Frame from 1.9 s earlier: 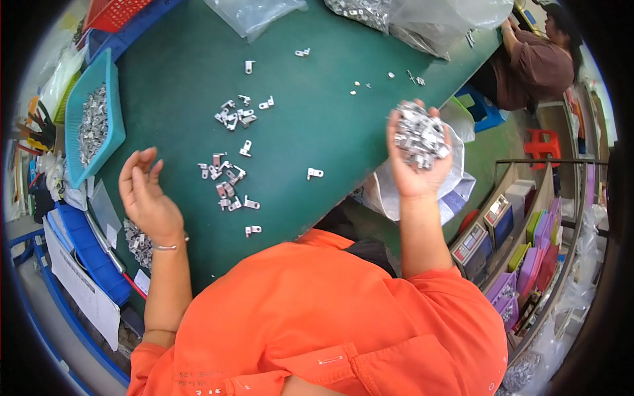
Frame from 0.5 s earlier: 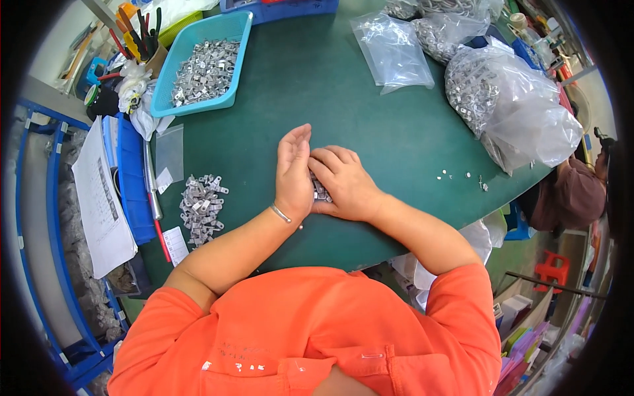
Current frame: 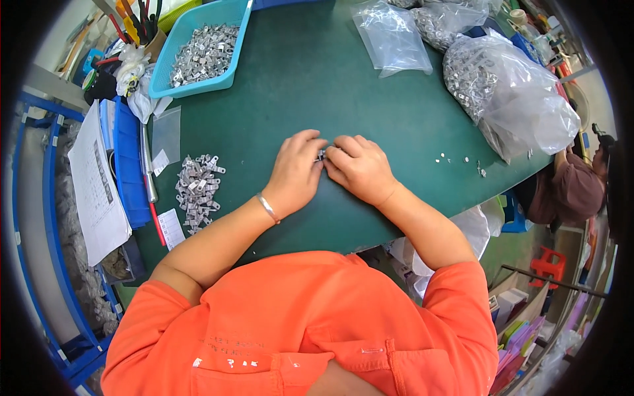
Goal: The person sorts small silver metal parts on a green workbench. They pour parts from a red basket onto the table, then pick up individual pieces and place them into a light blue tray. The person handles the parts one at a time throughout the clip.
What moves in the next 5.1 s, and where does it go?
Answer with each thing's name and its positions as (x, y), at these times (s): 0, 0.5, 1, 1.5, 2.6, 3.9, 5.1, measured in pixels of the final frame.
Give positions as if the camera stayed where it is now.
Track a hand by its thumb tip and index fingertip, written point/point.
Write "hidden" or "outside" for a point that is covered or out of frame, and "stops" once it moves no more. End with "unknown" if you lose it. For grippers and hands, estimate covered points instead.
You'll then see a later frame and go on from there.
bunch of silver metal brackets: (322, 155) (406, 151) hidden hidden hidden hidden hidden
few silver metal brackets: hidden (374, 173) (377, 159) hidden hidden hidden hidden
heap of silver metal brackets: (198, 190) (198, 190) (198, 190) (198, 190) (198, 190) (205, 202) (204, 157)
left hand: (315, 159)/(323, 141) (354, 176)/(347, 134) (371, 162)/(374, 151) (393, 178)/(401, 170) (162, 168)/(160, 153) (199, 190)/(208, 175) (206, 161)/(214, 139)
right hand: (331, 162)/(333, 154) (408, 127)/(407, 127) (465, 214)/(467, 210) (399, 147)/(384, 143) (465, 218)/(475, 209) (225, 219)/(208, 200) (205, 116)/(205, 100)

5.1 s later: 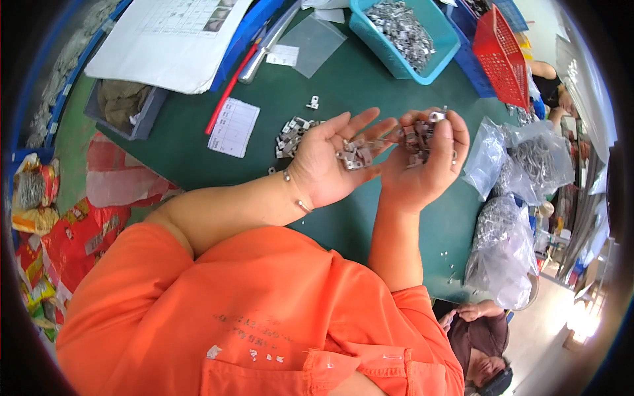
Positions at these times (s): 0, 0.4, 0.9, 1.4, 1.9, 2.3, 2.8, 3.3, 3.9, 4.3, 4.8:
heap of silver metal brackets: (406, 144) (352, 136) (355, 145) (353, 137) (367, 119) (381, 145) (377, 127) (393, 124) (375, 126) (363, 128) (374, 138)
left hand: (345, 115)/(374, 111) (322, 101)/(338, 102) (337, 96)/(350, 103) (346, 89)/(358, 97) (361, 67)/(366, 80) (395, 129)/(396, 131) (354, 84)/(373, 86) (353, 92)/(373, 97) (353, 96)/(373, 96) (350, 96)/(364, 95) (365, 76)/(372, 83)
right hand: (439, 124)/(444, 111) (345, 120)/(356, 111) (365, 141)/(378, 142) (358, 135)/(369, 140) (389, 110)/(371, 96) (381, 110)/(375, 108) (420, 116)/(408, 106) (400, 117)/(403, 119) (384, 117)/(394, 108) (411, 135)/(402, 117) (390, 134)/(380, 107)

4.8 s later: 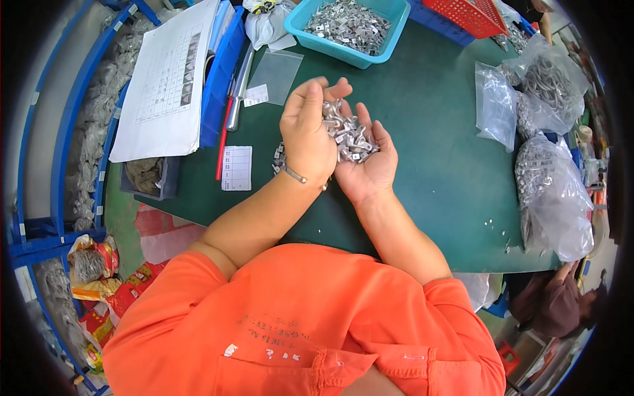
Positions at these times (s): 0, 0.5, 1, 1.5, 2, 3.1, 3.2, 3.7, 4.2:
heap of silver metal brackets: (347, 134) (328, 140) (202, 174) (164, 241) hidden hidden hidden hidden hidden
small heap of silver metal brackets: (279, 158) (279, 158) (279, 158) (278, 175) (296, 170) (305, 182) (280, 181) (233, 214) (278, 180)
left hand: (312, 84)/(326, 86) (322, 111)/(338, 106) (181, 152)/(184, 144) (154, 242)/(152, 232) (184, 235)/(191, 234) (304, 152)/(322, 153) (278, 150)/(292, 150) (228, 189)/(242, 186) (279, 151)/(295, 146)
right hand: (374, 123)/(355, 102) (341, 123)/(331, 113) (320, 140)/(339, 106) (296, 173)/(285, 162) (322, 217)/(305, 146) (345, 169)/(344, 147) (345, 177)/(359, 134) (284, 169)/(281, 161) (297, 151)/(297, 140)

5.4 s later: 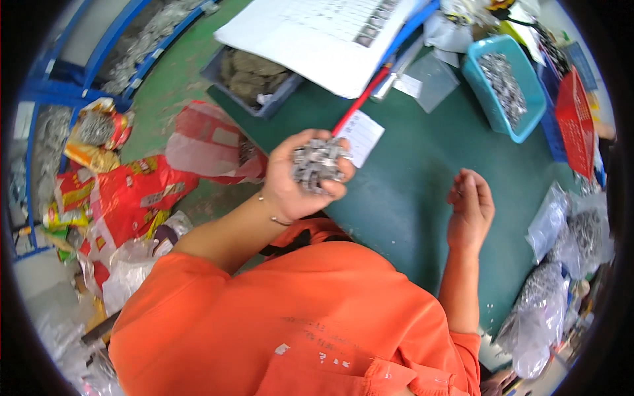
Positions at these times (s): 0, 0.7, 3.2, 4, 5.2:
red plastic basket: (576, 121) (576, 121) (577, 159) (464, 249) (497, 253)
pile of round silver ornaments: hidden hidden (580, 150) (461, 242) (481, 261)
left hand: (307, 129)/(317, 133) (195, 155)/(203, 155) unknown
right hand: (469, 177)/(462, 172) (493, 213)/(487, 208) (571, 201)/(569, 187) (477, 312)/(503, 302) (541, 293)/(542, 290)

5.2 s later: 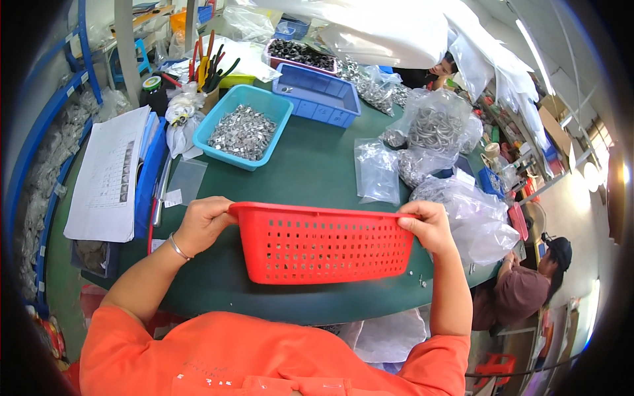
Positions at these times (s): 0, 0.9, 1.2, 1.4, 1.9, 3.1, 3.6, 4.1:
red plastic basket: (323, 243) (322, 197) (316, 204) (310, 205) (316, 207) (391, 181) (384, 180) (374, 182)
pile of round silver ornaments: (317, 259) hidden hidden hidden hidden (291, 231) stops
single round silver ornament: hidden hidden hidden hidden hidden hidden (418, 180) (363, 158)
left hand: (238, 216)/(241, 210) (241, 158)/(250, 171) (241, 164)/(255, 172) (239, 168)/(255, 175) (242, 173)/(256, 175) (241, 207)/(245, 196) (242, 212)/(245, 201) (237, 210)/(240, 201)
right hand: (398, 221)/(398, 218) (374, 157)/(376, 158) (379, 166)/(369, 171) (370, 202)/(359, 203) (375, 213)/(365, 211) (441, 215)/(429, 209) (415, 245)/(413, 237) (396, 255)/(397, 248)

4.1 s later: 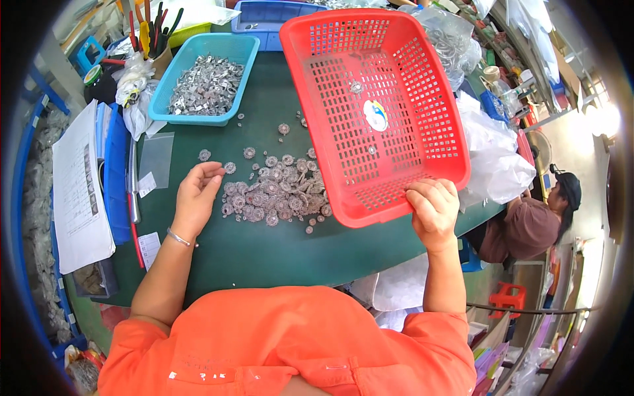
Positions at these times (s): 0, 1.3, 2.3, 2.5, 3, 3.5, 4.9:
red plastic basket: (374, 116) (362, 147) (422, 86) (385, 88) (382, 102) stops
pile of round silver ornaments: (277, 191) (277, 191) (277, 191) (277, 191) (289, 188) (295, 188) (279, 188)
single round silver ornament: (356, 87) (242, 231) stops
left hand: (218, 176)/(219, 165) (272, 168)/(272, 157) (232, 178)/(234, 174) (229, 203)/(233, 199) (281, 219)/(293, 199) (281, 200)/(285, 190) (230, 252)/(233, 249)
right hand: (410, 201)/(411, 193) (397, 231)/(398, 218) (440, 143)/(437, 137) (412, 128)/(408, 124) (319, 215)/(322, 186) (336, 226)/(335, 218) (327, 241)/(328, 231)

